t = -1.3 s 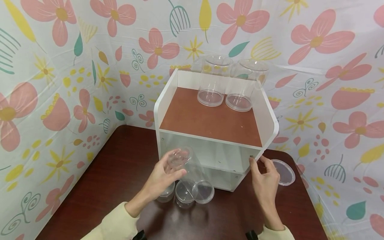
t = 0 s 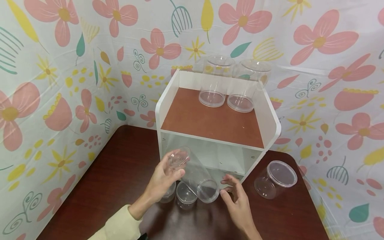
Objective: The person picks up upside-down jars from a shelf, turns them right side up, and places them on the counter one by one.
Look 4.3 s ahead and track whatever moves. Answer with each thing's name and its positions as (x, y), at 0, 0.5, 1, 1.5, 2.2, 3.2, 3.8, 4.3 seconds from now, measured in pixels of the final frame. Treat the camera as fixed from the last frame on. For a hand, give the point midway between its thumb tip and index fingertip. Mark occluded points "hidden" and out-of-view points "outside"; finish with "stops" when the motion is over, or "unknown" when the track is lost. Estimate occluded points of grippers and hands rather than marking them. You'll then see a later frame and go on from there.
tall narrow clear plastic jar: (193, 175) (194, 175) (195, 177) (197, 178) (208, 181) (225, 189) (238, 192) (249, 192)
left hand: (190, 160) (190, 160) (189, 161) (187, 163) (172, 155) (166, 142) (169, 138) (169, 136)
right hand: (229, 182) (219, 188) (214, 190) (217, 192) (232, 190) (255, 184) (261, 186) (269, 185)

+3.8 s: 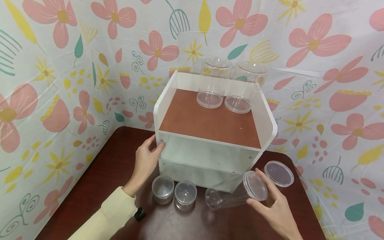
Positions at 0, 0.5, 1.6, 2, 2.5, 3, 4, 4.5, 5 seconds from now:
tall narrow clear plastic jar: (236, 192) (247, 192) (269, 184) (266, 182) (259, 183) (256, 182) (252, 183) stops
right hand: (259, 185) (267, 185) (288, 176) (283, 175) (274, 175) (270, 174) (266, 175) stops

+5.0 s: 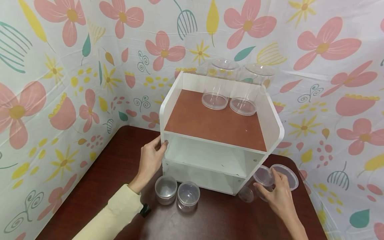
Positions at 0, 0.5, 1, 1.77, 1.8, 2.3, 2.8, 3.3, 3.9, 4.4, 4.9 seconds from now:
right hand: (270, 177) (274, 177) (292, 164) (318, 125) (318, 123) (303, 99) (285, 84) (279, 76) (274, 73) (261, 76) (260, 77)

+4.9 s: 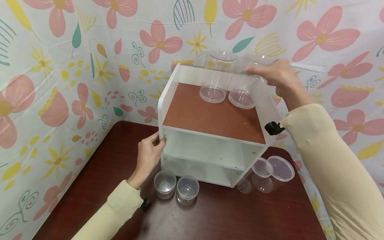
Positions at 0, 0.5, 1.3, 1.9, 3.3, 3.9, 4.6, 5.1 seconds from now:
wide clear plastic jar: (250, 81) (264, 74) (287, 83) (296, 103) (278, 152) (266, 165) (257, 177) (250, 182)
right hand: (260, 70) (283, 60) (319, 68) (326, 90) (306, 141) (295, 158) (281, 170) (274, 175)

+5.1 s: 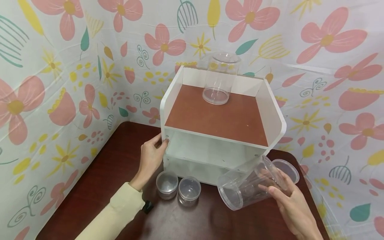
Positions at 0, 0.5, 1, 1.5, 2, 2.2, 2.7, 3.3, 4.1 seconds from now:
wide clear plastic jar: (251, 184) (246, 186) (243, 187) (240, 186) (238, 187) (236, 187) (233, 187) (228, 187) (225, 186)
left hand: (173, 135) (171, 143) (201, 171) (213, 185) (218, 191) (219, 191) (219, 190) (212, 187) (209, 183)
right hand: (275, 177) (272, 178) (270, 181) (264, 181) (263, 183) (261, 183) (257, 183) (261, 180) (267, 157)

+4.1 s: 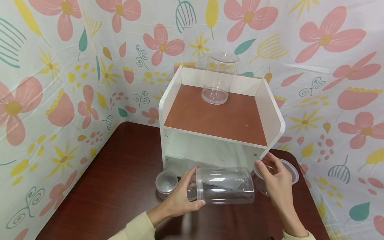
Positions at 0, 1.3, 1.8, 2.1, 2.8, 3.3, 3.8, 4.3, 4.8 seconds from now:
wide clear plastic jar: (224, 186) (221, 187) (220, 189) (220, 193) (218, 201) stops
left hand: (208, 183) (212, 177) (218, 178) (221, 181) (226, 189) (227, 191) (228, 193) stops

